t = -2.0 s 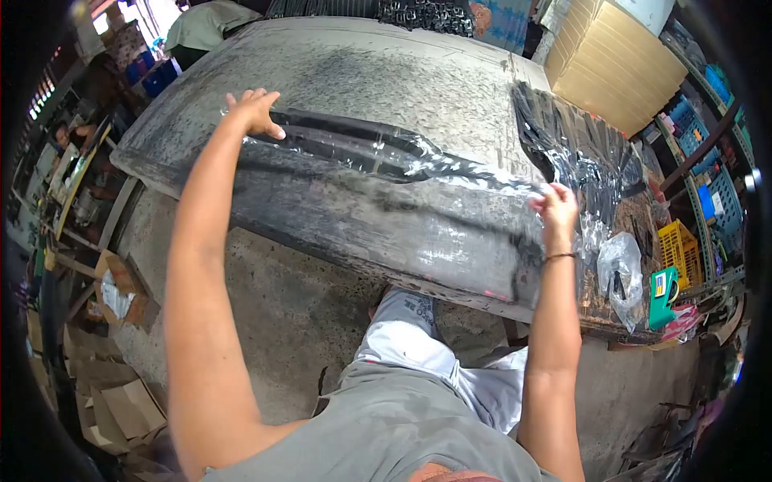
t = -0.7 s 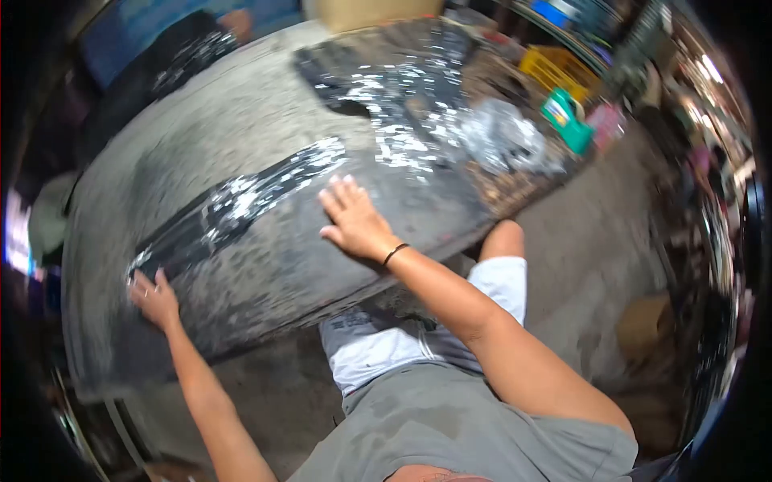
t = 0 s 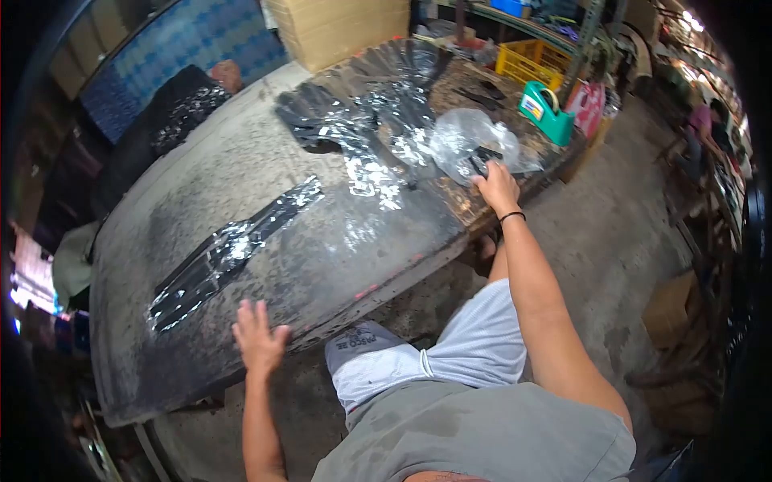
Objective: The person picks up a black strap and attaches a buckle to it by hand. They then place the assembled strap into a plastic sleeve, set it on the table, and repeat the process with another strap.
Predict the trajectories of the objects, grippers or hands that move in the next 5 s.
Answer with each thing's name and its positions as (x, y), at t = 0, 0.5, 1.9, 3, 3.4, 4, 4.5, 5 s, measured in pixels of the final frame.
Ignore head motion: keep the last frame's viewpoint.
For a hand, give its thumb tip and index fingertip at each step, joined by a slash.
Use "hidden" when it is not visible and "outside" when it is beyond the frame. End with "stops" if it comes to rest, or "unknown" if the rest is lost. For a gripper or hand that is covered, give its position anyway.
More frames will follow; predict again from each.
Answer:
black strap in clear plastic sleeve: hidden hidden (377, 252) (338, 274) (356, 278) (351, 284) (357, 272) (355, 282)
short black buckle tab: (484, 160) (497, 167) hidden (396, 249) (399, 230) (405, 199) (412, 209) (406, 242)
left hand: (287, 328)/(259, 303) (388, 276)/(375, 244) (352, 187)/(362, 191) (370, 245)/(382, 244) (402, 258)/(409, 257) (405, 247)/(408, 221) (385, 236)/(388, 224) (393, 247)/(389, 224)
right hand: (481, 175)/(488, 169) (493, 175)/(496, 168) (490, 230)/(486, 223) (375, 257)/(371, 266) (391, 240)/(394, 229) (389, 226)/(394, 231) (435, 231)/(433, 225) (441, 252)/(435, 245)

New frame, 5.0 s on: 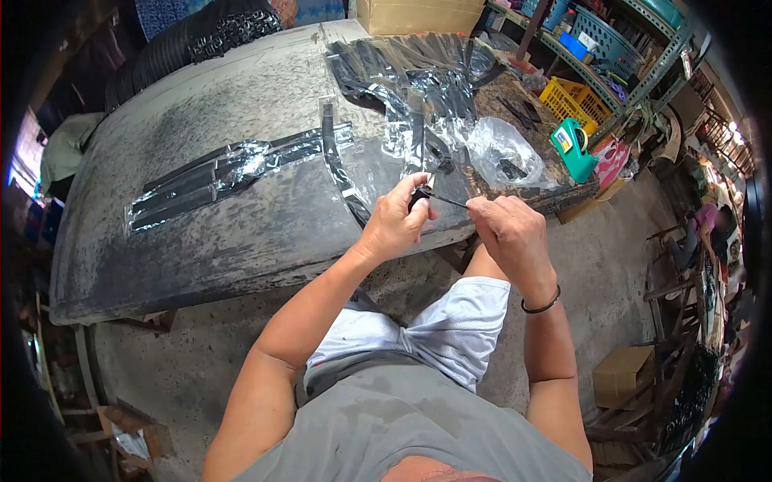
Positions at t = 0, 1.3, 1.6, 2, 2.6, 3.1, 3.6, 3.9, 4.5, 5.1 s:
short black buckle tab: (444, 199) (429, 230) (429, 235) (424, 237) (436, 239) (440, 242) (442, 243) (432, 245) (441, 238) (442, 198)
left hand: (426, 202)/(427, 181) (415, 249)/(415, 229) (418, 251)/(418, 252) (412, 250)/(406, 258) (423, 249)/(419, 233) (424, 244)/(422, 231) (426, 258)/(422, 243) (421, 252)/(417, 237) (424, 252)/(422, 223) (417, 232)/(421, 232)
right hand: (477, 215)/(476, 206) (430, 220)/(425, 234) (425, 228)/(421, 242) (418, 236)/(421, 247) (435, 230)/(427, 247) (438, 235)/(435, 250) (439, 237)/(444, 255) (438, 240)/(440, 255) (443, 230)/(452, 241) (448, 182)/(459, 181)

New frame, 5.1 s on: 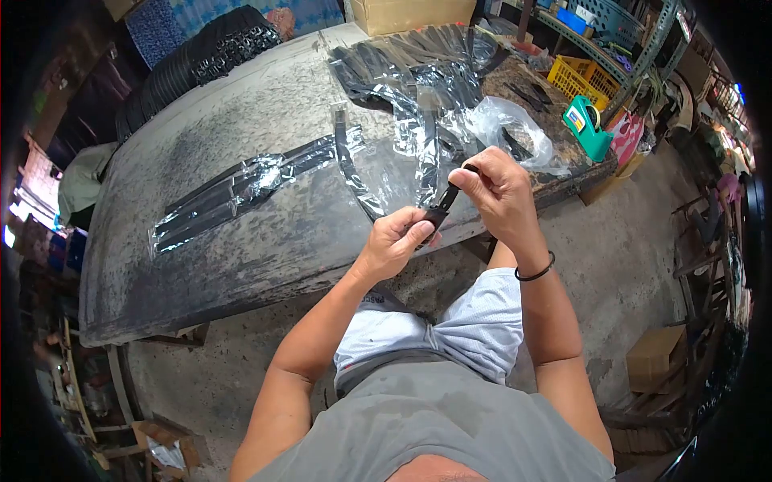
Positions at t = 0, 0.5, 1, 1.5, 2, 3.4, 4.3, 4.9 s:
black strap in clear plastic sleeve: (396, 222) (397, 220) (406, 234) (469, 293) (492, 282) (252, 203) (255, 184) (255, 184)
short black buckle tab: (451, 193) (453, 187) (466, 217) (664, 183) (685, 104) hidden hidden hidden
left hand: (431, 229)/(436, 229) (448, 205)/(454, 214) (446, 233)/(478, 245) (458, 332)/(489, 311) (401, 374)/(439, 358) unknown
right hand: (453, 177)/(465, 174) (450, 177)/(458, 175) (475, 206)/(476, 197) (684, 168)/(683, 156) (702, 76)/(698, 62) (327, 172)/(329, 150) (331, 169)/(339, 143) (374, 232)/(377, 207)

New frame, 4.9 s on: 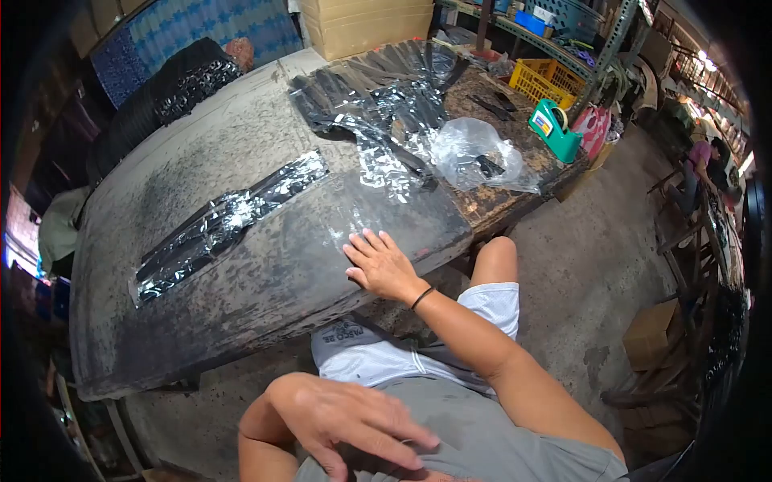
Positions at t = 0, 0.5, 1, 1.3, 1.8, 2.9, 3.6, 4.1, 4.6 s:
black strap in clear plastic sleeve: (396, 154) (396, 154) (396, 154) (396, 154) (387, 153) (381, 230) (382, 235) (381, 239) (381, 242)
short black buckle tab: hidden hidden (489, 167) (484, 164) (491, 158) (401, 235) (416, 241) stops
left hand: (379, 463)/(402, 442) (418, 471)/(422, 457) (461, 405)/(459, 368) (417, 226)/(415, 217) (426, 169)/(433, 161) (362, 215)/(365, 207) (382, 219)/(388, 218) (392, 230)/(395, 220) (398, 235)/(399, 228)
right hand: (351, 272)/(351, 246) (411, 242)/(405, 235) (494, 165)/(490, 160) (484, 170)/(487, 163) (493, 160)/(490, 156) (384, 242)/(383, 237) (396, 244)/(393, 238) (400, 241)/(396, 236) (401, 242)/(399, 237)

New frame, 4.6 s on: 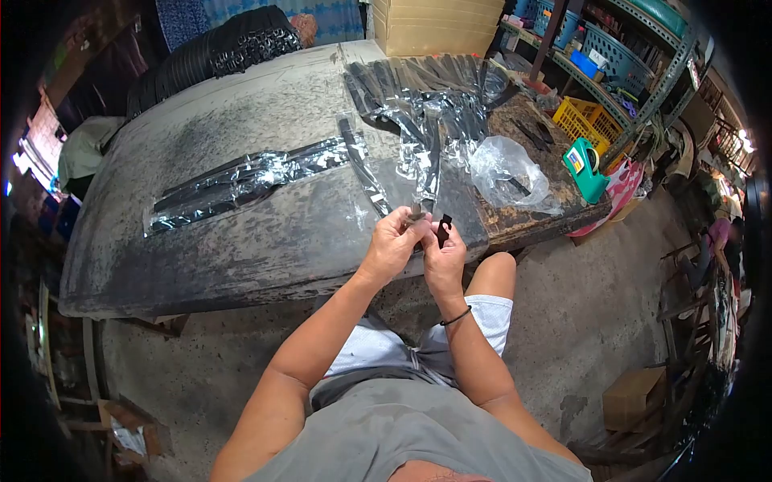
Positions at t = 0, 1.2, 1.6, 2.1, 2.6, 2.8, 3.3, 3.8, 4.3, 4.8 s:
black strap in clear plastic sleeve: (404, 227) (409, 230) (401, 231) (401, 233) (399, 235) (405, 240) stops
short black buckle tab: (443, 230) (467, 202) (472, 199) (452, 220) (452, 229) (454, 233) (450, 239) (451, 242) (452, 244) (439, 249)
left hand: (424, 219)/(425, 214) (435, 233)/(431, 236) (447, 224)/(450, 206) (438, 223)/(440, 208) (437, 234)/(441, 209) (445, 243)/(450, 223) (453, 249)/(454, 228) (441, 267)/(448, 255) (438, 256)/(441, 253) (432, 256)/(433, 253)
right hand: (424, 228)/(423, 224) (443, 211)/(445, 206) (446, 207)/(447, 207) (461, 233)/(468, 234) (466, 245)/(465, 245) (460, 247)/(463, 241) (456, 244)/(463, 235) (453, 227)/(445, 241) (453, 236)/(444, 245) (440, 245)/(438, 248)

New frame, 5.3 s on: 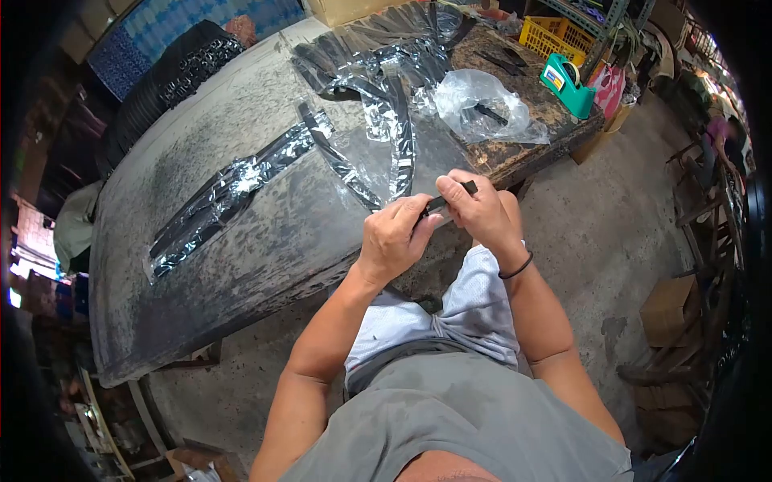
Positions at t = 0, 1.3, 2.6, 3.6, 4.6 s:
black strap in clear plastic sleeve: (388, 210) (387, 214) (414, 219) (482, 243) (226, 220)
short black buckle tab: (450, 196) (449, 193) (486, 202) (657, 79) hidden
left hand: (431, 212)/(424, 196) (439, 218)/(428, 183) (467, 264)/(475, 245) (366, 360)/(378, 349) (187, 264)/(162, 262)
right hand: (441, 178)/(442, 202) (461, 177)/(461, 189) (498, 183)/(505, 177) (665, 56)/(659, 47) (300, 184)/(296, 157)

